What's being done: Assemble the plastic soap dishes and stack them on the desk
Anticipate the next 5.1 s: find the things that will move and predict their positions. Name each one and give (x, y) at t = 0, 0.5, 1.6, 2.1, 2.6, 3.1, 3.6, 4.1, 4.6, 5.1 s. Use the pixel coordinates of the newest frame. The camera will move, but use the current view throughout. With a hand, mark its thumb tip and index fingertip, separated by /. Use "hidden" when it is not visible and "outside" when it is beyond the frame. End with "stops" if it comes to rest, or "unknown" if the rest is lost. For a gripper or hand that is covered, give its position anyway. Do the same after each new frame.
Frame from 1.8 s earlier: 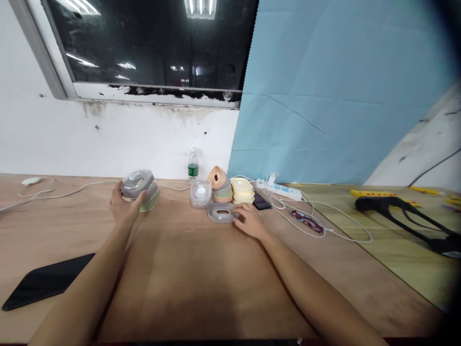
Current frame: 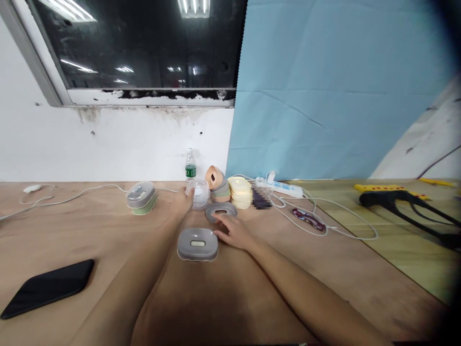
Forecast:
gray soap dish shell: (197, 245) (197, 246) (205, 230) (186, 216) (197, 221) (199, 222) (199, 222) (199, 223) (190, 217) (203, 205)
cream soap dish tray: (197, 243) (197, 244) (202, 233) (209, 220) (249, 179) (238, 181) stops
left hand: (193, 189)/(186, 188) (185, 211)/(184, 205) (205, 246)/(200, 218) (187, 219)/(190, 213) (197, 229)/(195, 214) (198, 231)/(196, 215) (198, 232)/(196, 216) (199, 232)/(197, 216) (192, 224)/(186, 205) (181, 218)/(164, 195)
right hand: (216, 232)/(212, 216) (213, 257)/(205, 227) (223, 233)/(220, 222) (228, 219)/(231, 220) (267, 180)/(268, 181) (249, 174)/(250, 181) (236, 184)/(238, 183) (240, 186)/(235, 183) (220, 206)/(218, 198) (217, 223)/(209, 219)

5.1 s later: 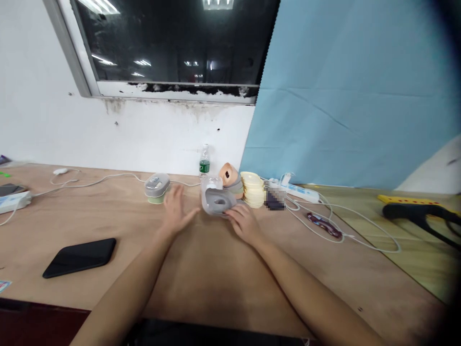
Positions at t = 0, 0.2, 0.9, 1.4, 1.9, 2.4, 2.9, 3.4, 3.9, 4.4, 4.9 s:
gray soap dish shell: (218, 200) (235, 200) (235, 206) stops
gray soap dish shell: (157, 187) (157, 187) (158, 186) (170, 192) (212, 229) (212, 235) (211, 239) (210, 237) (209, 226) (210, 219) (213, 211)
clear plastic lid: (156, 181) (156, 181) (157, 180) (170, 186) (215, 219) (224, 209) (222, 168) (210, 187) stops
left hand: (197, 210)/(182, 187) (171, 195)/(152, 182) (165, 191)/(146, 182) (172, 201)/(152, 188) (207, 235)/(200, 204) (204, 233)/(202, 202) (208, 241)/(208, 208) (208, 239)/(207, 208) (207, 233)/(202, 204) (206, 228)/(201, 203) (202, 226)/(198, 201)
right hand: (231, 218)/(223, 214) (246, 212)/(238, 210) (242, 214)/(237, 213) (237, 216)/(236, 207) (236, 225)/(227, 211) (240, 213)/(236, 203) (225, 185)/(221, 183) (210, 187)/(210, 188) (222, 220)/(219, 207) (221, 227)/(219, 228) (227, 219)/(229, 210)

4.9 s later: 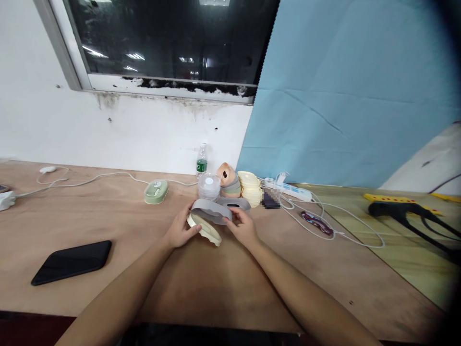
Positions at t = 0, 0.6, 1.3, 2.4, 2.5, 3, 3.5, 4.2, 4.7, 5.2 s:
gray soap dish shell: (212, 210) (260, 191) (236, 200) stops
cream soap dish tray: (205, 229) (207, 233) (210, 226) (207, 225) (208, 226) (201, 219) (248, 172) (248, 177) stops
left hand: (201, 226)/(197, 201) (201, 228)/(203, 216) (199, 218)/(201, 223) (193, 211)/(196, 214) (195, 212)/(198, 216) (188, 207)/(192, 210) (170, 199)/(167, 191) (167, 199)/(157, 189) stops
right hand: (226, 218)/(227, 209) (272, 196)/(269, 202) (257, 192)/(253, 194) (228, 222)/(218, 210) (227, 224)/(218, 212) (225, 228)/(221, 218) (258, 186)/(256, 182) (256, 183)/(257, 177) (251, 184)/(255, 178) (250, 186)/(253, 178)

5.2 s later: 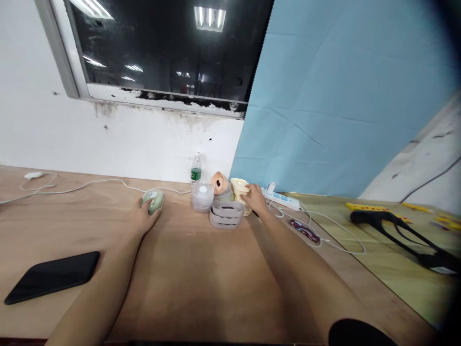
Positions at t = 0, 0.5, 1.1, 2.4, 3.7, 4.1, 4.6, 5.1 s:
green soap dish shell: (153, 201) (153, 200) (154, 201) (154, 201) (197, 229) (206, 229) stops
clear plastic lid: (152, 195) (152, 195) (153, 196) (154, 196) (193, 219) (224, 220) (213, 200) (206, 192)
left hand: (159, 209)/(152, 199) (159, 209)/(152, 199) (159, 209)/(152, 200) (160, 209)/(152, 199) (189, 232)/(187, 213) (215, 229)/(224, 223) (197, 198)/(198, 193) (203, 187)/(192, 181)
right hand: (243, 195)/(246, 187) (248, 193)/(248, 189) (238, 185)/(241, 182) (238, 194)/(245, 186) (224, 242)/(220, 233) (222, 242)/(219, 233) (228, 232)/(228, 217) (228, 232)/(225, 220)

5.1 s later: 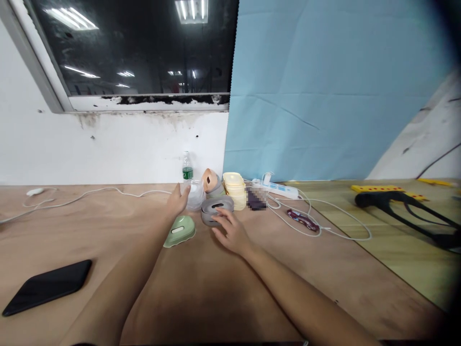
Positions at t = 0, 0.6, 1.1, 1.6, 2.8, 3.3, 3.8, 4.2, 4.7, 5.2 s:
green soap dish shell: (180, 231) (182, 227) (196, 232) (194, 233) hidden (216, 203) stops
cream soap dish tray: (178, 230) (179, 228) hidden hidden (255, 203) (251, 170) (230, 177) stops
left hand: (189, 186)/(180, 182) (185, 240)/(180, 214) (198, 245)/(195, 215) (195, 243)/(190, 213) unknown
right hand: (216, 230)/(212, 218) (212, 232)/(208, 221) (203, 252)/(203, 245) (204, 250)/(203, 244) (268, 200)/(269, 200) (251, 182)/(249, 173) (231, 175)/(228, 171) (244, 181)/(242, 178) (241, 220)/(240, 221) (241, 222)/(240, 224)

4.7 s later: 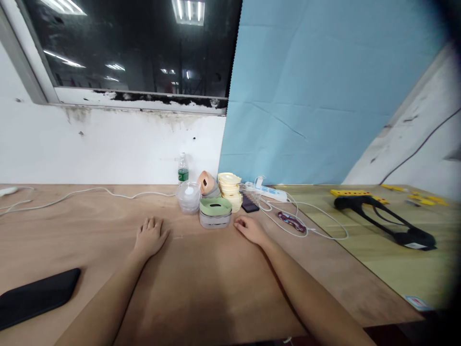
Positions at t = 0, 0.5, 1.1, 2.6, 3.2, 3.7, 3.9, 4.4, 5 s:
right hand: (237, 222)/(235, 222) (237, 224)/(235, 226) (237, 224)/(235, 228) (237, 223)/(236, 224) (237, 223)/(236, 224) (240, 220)/(237, 220) (237, 217)/(237, 209) (220, 217)/(220, 204) (233, 186)/(233, 181)

